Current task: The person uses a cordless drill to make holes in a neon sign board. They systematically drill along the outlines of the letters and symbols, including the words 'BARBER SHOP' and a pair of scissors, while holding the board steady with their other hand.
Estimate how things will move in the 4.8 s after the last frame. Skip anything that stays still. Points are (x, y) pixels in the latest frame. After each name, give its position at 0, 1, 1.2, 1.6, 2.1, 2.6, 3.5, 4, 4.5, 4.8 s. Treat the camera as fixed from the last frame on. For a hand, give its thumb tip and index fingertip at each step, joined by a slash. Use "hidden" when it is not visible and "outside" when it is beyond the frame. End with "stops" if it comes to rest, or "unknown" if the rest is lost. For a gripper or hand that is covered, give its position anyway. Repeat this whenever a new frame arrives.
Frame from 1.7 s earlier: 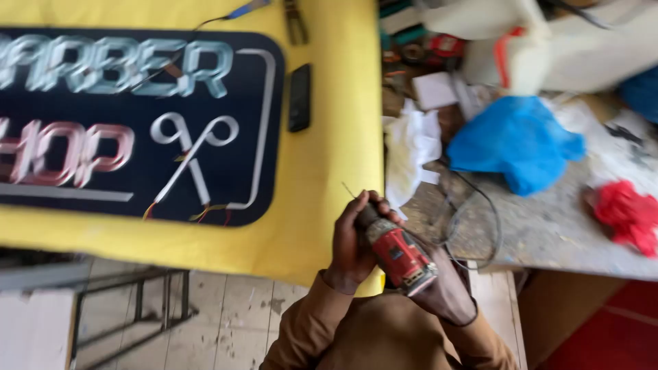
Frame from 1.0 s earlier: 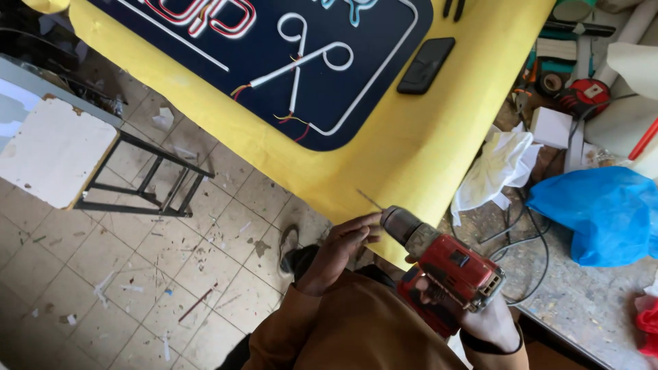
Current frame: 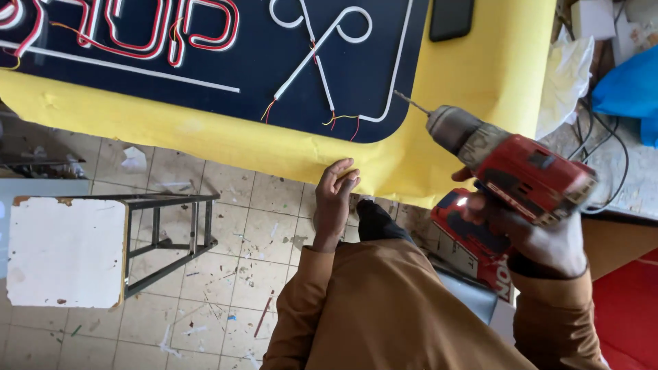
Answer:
red cordless drill: (514, 175) (480, 108) (473, 141) (467, 156) (452, 136) (436, 118) (427, 113) (414, 118) (409, 118) (403, 115)
dark blue barber shop neon sign board: (180, 26) (180, 26) (180, 26) (180, 26) (180, 26) (180, 26) (182, 39) stops
left hand: (353, 176)/(350, 162) (363, 132)/(356, 123) (362, 125)/(358, 115) (358, 116)/(360, 112) (355, 127)/(347, 116) (335, 147)/(334, 142) (339, 150)/(342, 136) stops
right hand: (474, 198)/(478, 164) (450, 136)/(450, 116) (445, 176)/(450, 142) (447, 174)/(450, 156) (437, 162)/(437, 141) (433, 148)/(424, 118) (421, 143)/(411, 117) (409, 143)/(404, 123) (406, 146)/(402, 125) (403, 143)/(408, 129)

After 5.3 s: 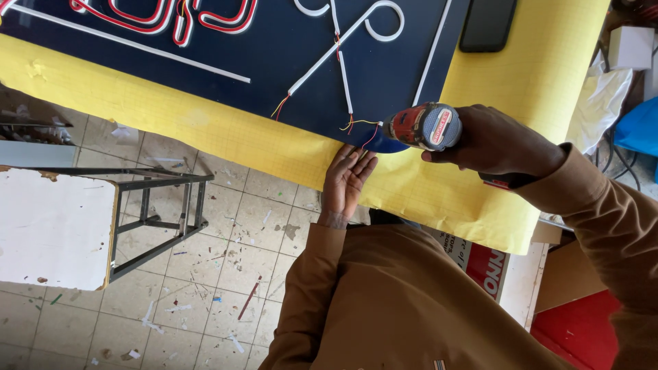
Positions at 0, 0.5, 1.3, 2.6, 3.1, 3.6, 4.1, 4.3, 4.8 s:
right hand: (429, 158)/(439, 141) (438, 157)/(438, 139) (437, 148)/(443, 133) (439, 146)/(447, 130) (438, 148)/(443, 130) (436, 149)/(442, 132) (434, 150)/(438, 130) (432, 150)/(438, 130) (434, 149)/(443, 131)

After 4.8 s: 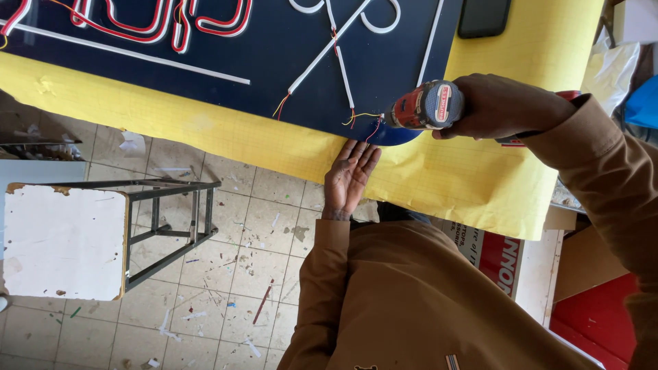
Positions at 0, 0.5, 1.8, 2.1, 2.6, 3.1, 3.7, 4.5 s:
red cordless drill: (429, 107) (428, 108) (432, 101) (419, 105) (422, 106) (428, 108) (466, 101) (429, 93)
dark blue barber shop neon sign board: (193, 15) (194, 19) (198, 29) (195, 25) (196, 24) (197, 27) (195, 12) (197, 26)
left hand: (354, 160)/(359, 133) (354, 159)/(360, 132) (355, 158)/(364, 133) (356, 157)/(365, 131) (356, 157)/(362, 138) (357, 158)/(363, 139) (355, 156)/(350, 124) (358, 145)/(355, 131)
right hand: (437, 138)/(445, 119) (437, 138)/(444, 119) (442, 134)/(457, 120) (431, 135)/(439, 117) (433, 135)/(436, 115) (436, 136)/(452, 123) (474, 138)/(459, 95) (429, 130)/(428, 112)

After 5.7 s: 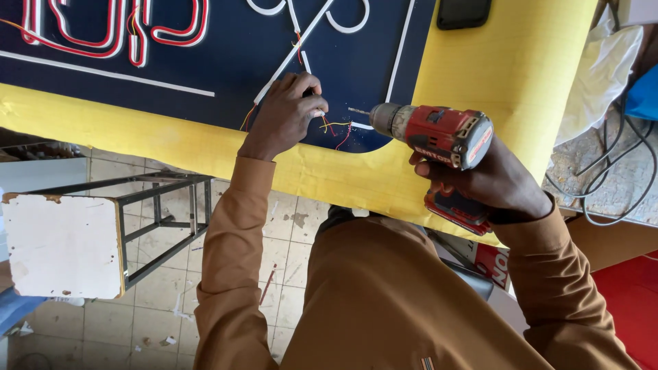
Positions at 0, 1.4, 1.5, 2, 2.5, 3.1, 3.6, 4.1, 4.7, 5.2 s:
red cordless drill: (437, 136) (381, 120) (378, 118) (364, 113) (337, 101) (332, 96) (350, 89) (356, 85) (349, 89) (346, 84)
dark blue barber shop neon sign board: (149, 18) (149, 18) (149, 18) (149, 18) (149, 18) (149, 18) (161, 37) (149, 18) (153, 25) (155, 30)
left hand: (315, 106)/(320, 115) (313, 114)/(321, 117) (312, 115)/(320, 117) (314, 114)/(320, 116) (317, 167)/(305, 157) (306, 164)/(312, 154) (324, 147)/(318, 145) (316, 113)/(298, 132) (314, 114)/(288, 118) (314, 112)/(288, 114)
right hand: (419, 166)/(411, 141) (363, 155)/(380, 159) (363, 155)/(375, 154) (348, 152)/(369, 147) (346, 142)/(364, 128) (347, 137)/(365, 128) (370, 126)/(375, 108) (381, 122)/(371, 102) (375, 122)/(375, 102) (371, 118)/(363, 96)

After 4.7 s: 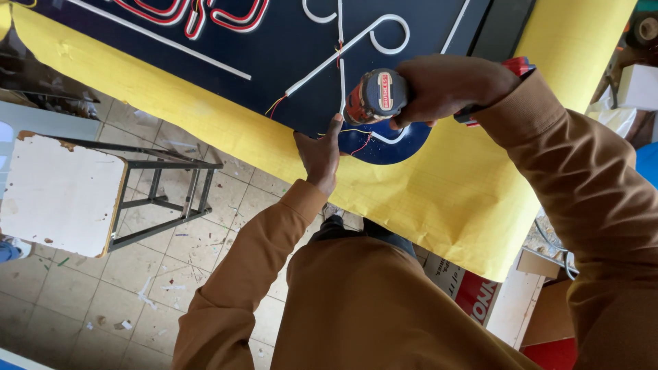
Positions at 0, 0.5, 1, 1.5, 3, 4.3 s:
dark blue barber shop neon sign board: (214, 10) (214, 15) (216, 21) stops

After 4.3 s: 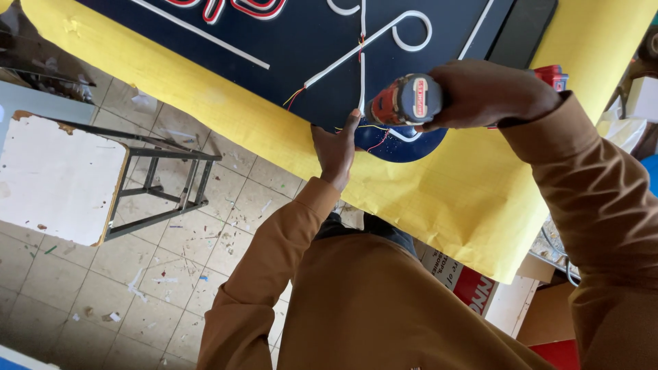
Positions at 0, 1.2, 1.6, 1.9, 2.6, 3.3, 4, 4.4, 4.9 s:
red cordless drill: (408, 102) (526, 118) (476, 132) (397, 148) (332, 100) (321, 87) (323, 85) (319, 82) (321, 63)
dark blue barber shop neon sign board: (234, 8) outside outside outside outside outside outside outside outside
left hand: (356, 112)/(328, 108) (320, 122)/(308, 148) (305, 92)/(304, 90) (295, 86)/(296, 89) (296, 85)/(298, 88) (294, 86)/(296, 89) (275, 135)/(281, 125) (257, 113)/(271, 109) (263, 123)/(263, 107)
right hand: (421, 134)/(427, 112) (505, 136)/(494, 126) (455, 161)/(446, 121) (382, 170)/(382, 139) (304, 122)/(322, 132) (307, 115)/(328, 120) (318, 118)/(331, 109) (315, 117)/(332, 106) (319, 101)/(340, 96)

